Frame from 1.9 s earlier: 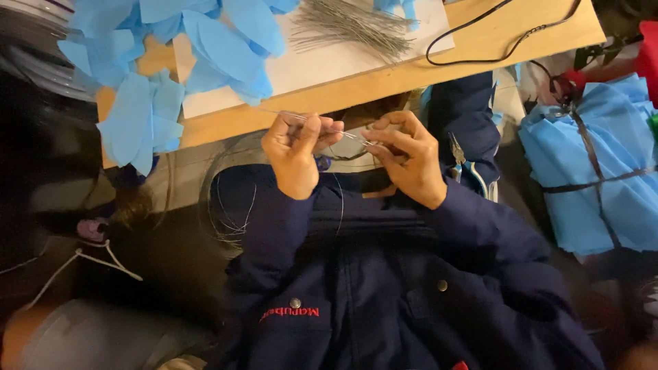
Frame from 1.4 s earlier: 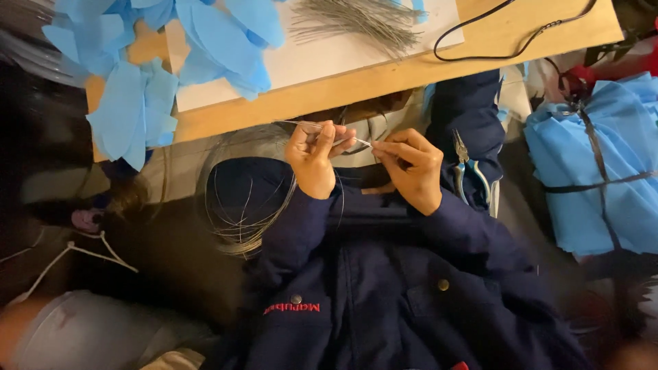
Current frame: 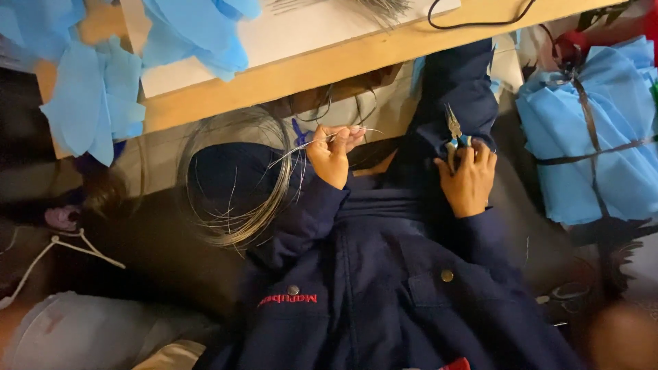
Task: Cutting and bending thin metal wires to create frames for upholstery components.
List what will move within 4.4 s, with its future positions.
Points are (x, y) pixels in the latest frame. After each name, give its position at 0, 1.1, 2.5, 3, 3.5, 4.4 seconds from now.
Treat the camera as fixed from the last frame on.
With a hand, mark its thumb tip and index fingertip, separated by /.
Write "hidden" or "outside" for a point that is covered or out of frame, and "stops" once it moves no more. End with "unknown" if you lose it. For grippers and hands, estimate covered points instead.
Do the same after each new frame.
blue-handled needle-nose pliers: (458, 139) (381, 169) (377, 144) (369, 139) (370, 130) (380, 131)
small bunch of short wires: (321, 141) (316, 147) (319, 155) (304, 151) (306, 144) (317, 128)
left hand: (345, 127)/(348, 134) (338, 132)/(339, 135) (340, 141)/(338, 144) (340, 131)/(340, 140) (337, 124)/(339, 132) (350, 115)/(352, 124)
right hand: (433, 162)/(460, 158) (383, 202)/(373, 186) (365, 168)/(381, 146) (350, 158)/(354, 152) (351, 147)/(352, 151) (362, 145)/(368, 151)

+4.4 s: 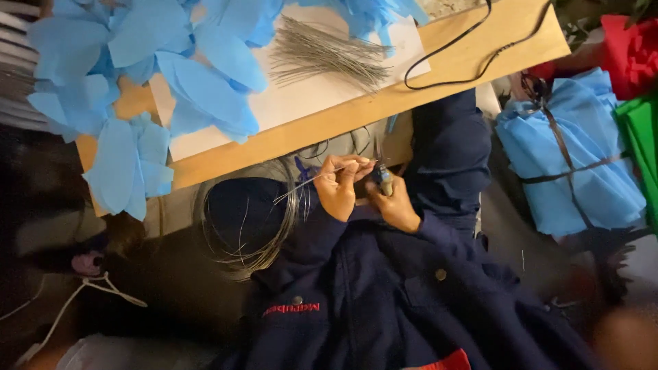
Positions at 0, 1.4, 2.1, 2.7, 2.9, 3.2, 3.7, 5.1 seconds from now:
small bunch of short wires: (325, 175) (323, 179) (325, 185) (324, 182) (324, 182) (324, 183) (326, 184) (331, 188)
left hand: (354, 162)/(357, 169) (352, 165)/(353, 171) (350, 170)/(353, 176) (345, 169)/(343, 174) (345, 169)/(343, 174) (346, 171)/(344, 175) (348, 172)/(346, 177) (354, 176)/(352, 179)
right hand: (367, 184)/(372, 189) (376, 207)/(378, 186) (384, 206)/(381, 195) (378, 207)/(379, 200) (377, 207)/(379, 201) (377, 206)/(381, 202) (378, 204)/(380, 201) (370, 206)/(377, 198)

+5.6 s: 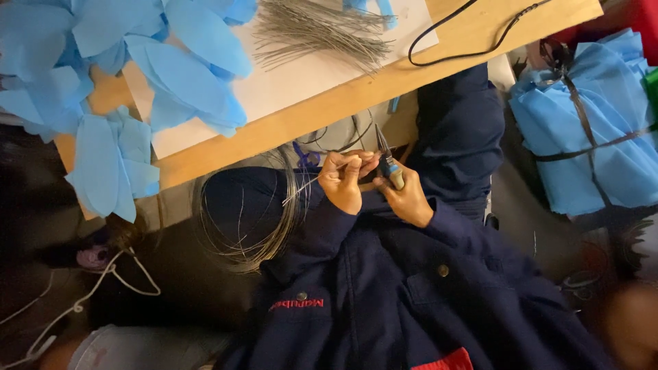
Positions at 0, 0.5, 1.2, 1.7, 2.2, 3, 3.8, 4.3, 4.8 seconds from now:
blue-handled needle-nose pliers: (389, 163) (393, 182) (392, 215) (481, 139) (449, 166) stops
small bunch of short wires: (327, 173) (331, 168) (359, 152) (372, 154) (376, 158) (333, 19) hidden hidden hidden
long thin wire strand: hidden hidden hidden hidden hidden hidden hidden (341, 144) (352, 164)
left hand: (357, 155)/(356, 161) (362, 145)/(365, 153) (382, 148)/(383, 158) (380, 153)/(379, 159) (401, 180)/(397, 182) (372, 164)/(382, 168) (352, 153)/(363, 159) (355, 150)/(365, 158) (365, 171)/(369, 182)
right hand: (372, 178)/(379, 182) (378, 193)/(386, 197) (393, 234)/(394, 233) (460, 157)/(474, 156) (420, 165)/(416, 160) (343, 6)/(341, 11) (372, 66)/(370, 62) (343, 131)/(340, 132) (355, 174)/(352, 173)

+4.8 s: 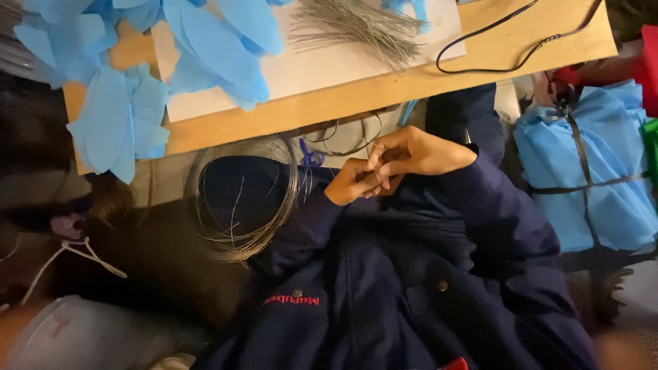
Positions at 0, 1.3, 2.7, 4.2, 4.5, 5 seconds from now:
long thin wire strand: (374, 164) (385, 142) (376, 171) (378, 157) (387, 136) (419, 164)
left hand: (382, 175)/(384, 186) (373, 174)/(378, 177) (375, 180)/(380, 185) (372, 154)/(375, 164) (370, 147)/(368, 155) (407, 159)/(395, 168)
right hand: (381, 172)/(377, 171) (383, 157)/(375, 150) (380, 165)/(374, 162) (385, 151)/(385, 153) (407, 129)/(406, 128) (433, 152)/(437, 154)

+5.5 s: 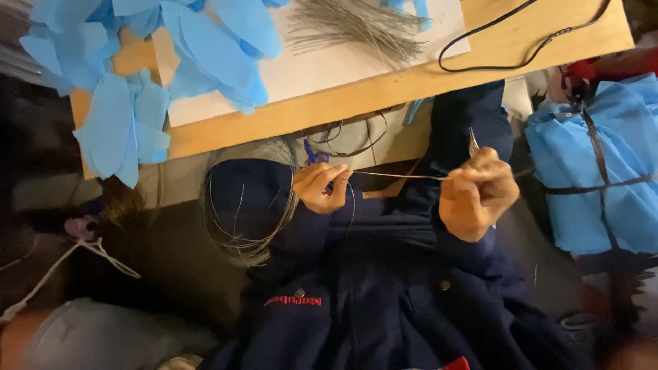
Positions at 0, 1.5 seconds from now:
long thin wire strand: (396, 176) (355, 147)
left hand: (352, 170)/(349, 167) (360, 134)/(359, 127)
right hand: (465, 176)/(472, 176) (355, 151)/(357, 145)

